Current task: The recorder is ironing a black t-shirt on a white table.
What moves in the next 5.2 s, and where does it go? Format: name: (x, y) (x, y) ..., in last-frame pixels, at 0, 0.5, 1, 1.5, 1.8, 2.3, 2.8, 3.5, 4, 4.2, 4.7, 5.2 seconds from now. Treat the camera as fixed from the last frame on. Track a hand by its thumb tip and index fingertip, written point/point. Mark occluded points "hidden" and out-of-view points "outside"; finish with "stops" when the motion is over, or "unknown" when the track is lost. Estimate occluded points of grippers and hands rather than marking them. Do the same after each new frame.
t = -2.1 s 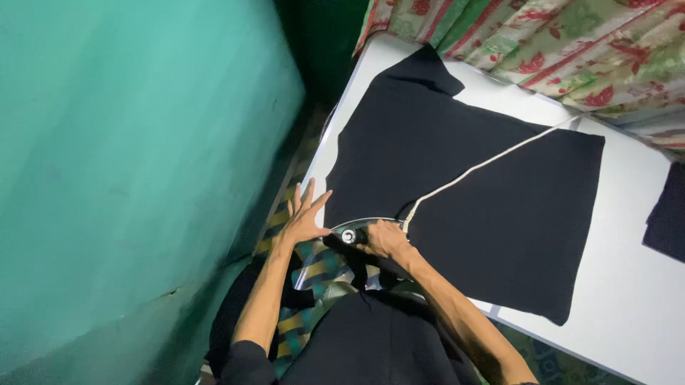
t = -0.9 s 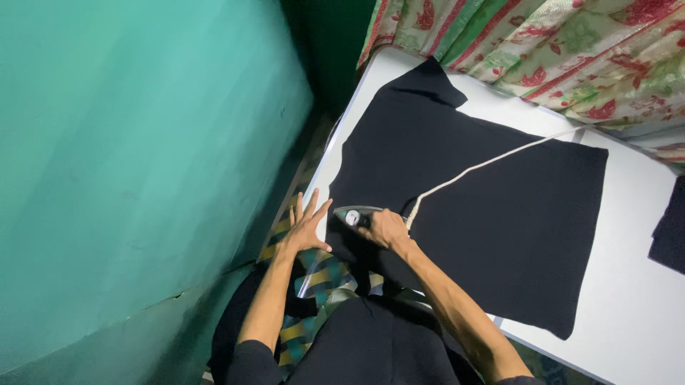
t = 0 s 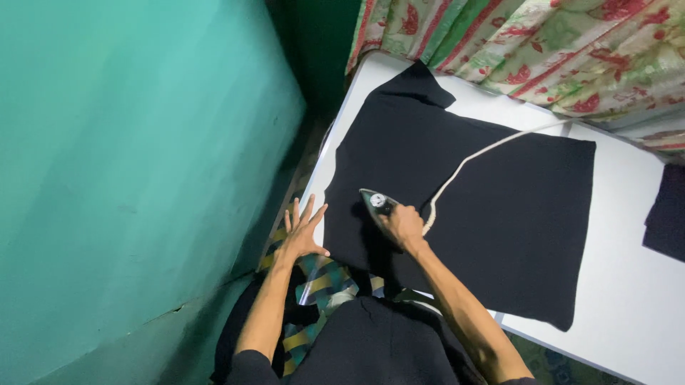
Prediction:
clothes iron with white cord: (385, 214) (432, 231) (500, 269) (409, 258) (357, 256) (469, 257) (437, 258) (504, 277) (564, 304) (575, 307) (554, 287) (531, 279)
left hand: (331, 252)/(325, 204) (343, 211)/(355, 197) (387, 219)/(381, 194) (320, 218)/(331, 205) (328, 230)/(333, 210) (335, 231)/(334, 210) (400, 241)/(402, 220) (430, 255)/(428, 229) (406, 249)/(397, 227) (419, 248)/(405, 226) (460, 276)/(454, 249) (469, 279)/(463, 249)
right hand: (380, 219)/(395, 221) (427, 236)/(441, 242) (498, 267)/(506, 273) (405, 267)/(416, 268) (356, 270)/(370, 261) (466, 258)/(476, 263) (432, 262)/(437, 266) (501, 276)/(505, 283) (562, 298)/(564, 309) (574, 296)/(576, 309) (548, 283)/(550, 290) (526, 277)/(531, 283)

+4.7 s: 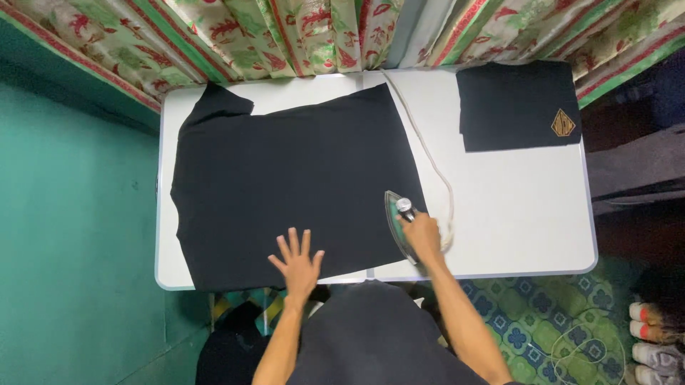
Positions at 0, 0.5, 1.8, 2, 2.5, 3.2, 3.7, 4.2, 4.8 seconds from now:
clothes iron with white cord: (406, 222) (373, 227) (226, 274) (224, 275) (206, 259) (197, 253) (202, 251) (266, 228) (222, 279)
left hand: (322, 253)/(308, 232) (330, 252)/(311, 229) (191, 294)/(173, 256) (188, 298)/(171, 257) (187, 297)/(169, 257) (187, 296)/(166, 254) (169, 266)/(163, 253) (178, 263)/(167, 240) (172, 265)/(166, 240)
right hand: (397, 221)/(407, 226) (364, 228)/(377, 230) (224, 289)/(240, 274) (220, 289)/(237, 273) (196, 274)/(219, 264) (189, 264)/(209, 254) (197, 261)/(214, 254) (259, 229)/(280, 230) (220, 293)/(236, 278)

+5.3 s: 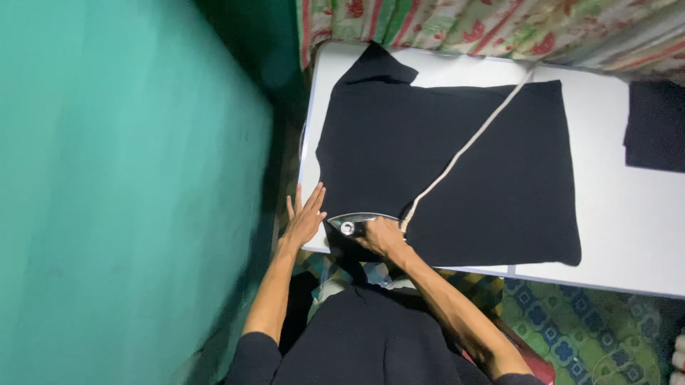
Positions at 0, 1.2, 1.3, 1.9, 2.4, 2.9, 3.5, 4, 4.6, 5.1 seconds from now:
clothes iron with white cord: (362, 229) (438, 220) (467, 225) (447, 224) (581, 235) (533, 227) (571, 232) (598, 237) (528, 245) (604, 246)
left hand: (324, 214)/(323, 189) (358, 219)/(343, 196) (357, 220)/(343, 196) (412, 220)/(405, 198) (384, 207)/(363, 189) (472, 233)/(466, 208) (451, 224)/(433, 201) (442, 227)/(433, 206) (495, 250)/(492, 224) (437, 231)/(423, 210)
right hand: (361, 239)/(373, 233) (436, 225)/(446, 228) (466, 224)/(476, 228) (446, 230)/(451, 232) (580, 227)/(583, 238) (531, 231)/(535, 234) (567, 230)/(573, 237) (593, 230)/(597, 241) (530, 251)/(532, 250) (601, 240)/(609, 248)

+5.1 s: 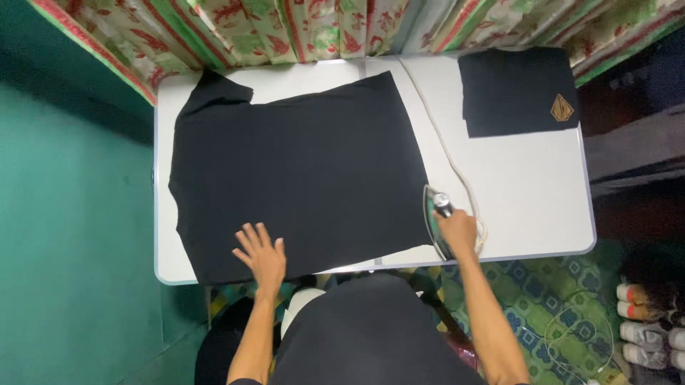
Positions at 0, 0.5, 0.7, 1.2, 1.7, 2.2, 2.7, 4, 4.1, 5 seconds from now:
clothes iron with white cord: (441, 219) (409, 221) (440, 217) (388, 222) (224, 262) (235, 256) (281, 237) (218, 243) (211, 245) (226, 259)
left hand: (281, 240)/(261, 223) (338, 242)/(329, 218) (297, 245)/(281, 224) (191, 269)/(183, 252) (194, 277)/(178, 248) (191, 288)/(174, 248) (190, 287)/(173, 246) (171, 254)/(158, 232) (185, 252)/(167, 230) (167, 252)/(159, 230)
right hand: (434, 214)/(448, 220) (399, 223)/(412, 227) (433, 212)/(451, 221) (385, 223)/(399, 227) (217, 274)/(238, 262) (230, 271)/(249, 260) (272, 241)/(291, 237) (216, 254)/(234, 247) (205, 256)/(223, 248) (223, 272)/(244, 260)

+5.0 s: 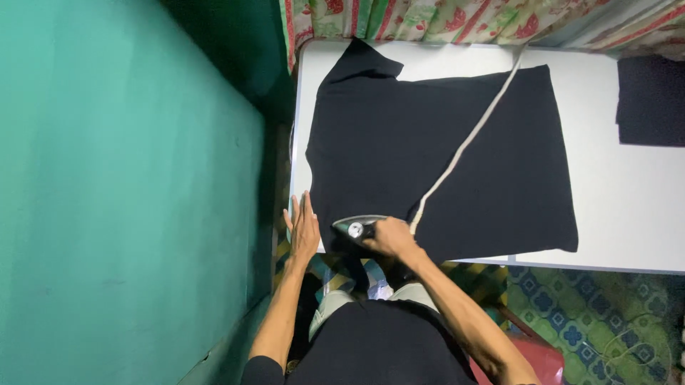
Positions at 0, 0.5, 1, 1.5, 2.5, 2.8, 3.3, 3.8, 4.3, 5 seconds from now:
clothes iron with white cord: (368, 231) (423, 221) (373, 218) (413, 208) (381, 223) (362, 230) (415, 206) (359, 218) (446, 191) (396, 226)
left hand: (314, 214)/(309, 193) (322, 221)/(320, 201) (318, 220)/(319, 200) (316, 220)/(314, 200) (331, 248)/(313, 201) (326, 248)/(312, 201) (331, 248)/(311, 201) (332, 249)/(313, 200) (333, 247)/(313, 200) (355, 215)/(346, 193)
right hand: (367, 243)/(383, 235) (417, 223)/(434, 224) (369, 227)/(384, 226) (407, 212)/(424, 214) (377, 235)/(394, 228) (357, 243)/(376, 235) (406, 206)/(426, 209) (356, 229)/(370, 225) (441, 190)/(456, 194) (395, 235)/(404, 236)

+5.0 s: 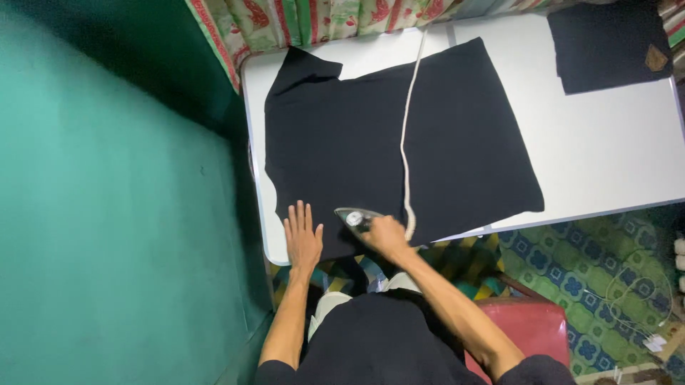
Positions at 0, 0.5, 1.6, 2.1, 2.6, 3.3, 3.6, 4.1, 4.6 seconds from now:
clothes iron with white cord: (364, 226) (457, 201) (507, 183) (527, 172) (495, 178) (467, 166) (349, 201) (350, 188) (428, 152)
left hand: (321, 225)/(308, 205) (323, 223)/(307, 204) (386, 209)/(368, 191) (378, 222)/(355, 209) (433, 210)/(416, 188) (311, 228)/(308, 212) (284, 210)/(281, 190) (291, 206)/(281, 188) (291, 197)/(281, 182)
right hand: (364, 236)/(375, 234) (449, 199)/(468, 203) (505, 186)/(508, 190) (520, 170)/(528, 176) (491, 179)/(499, 181) (467, 170)/(477, 168) (348, 210)/(360, 205) (351, 198)/(364, 195) (421, 152)/(439, 153)

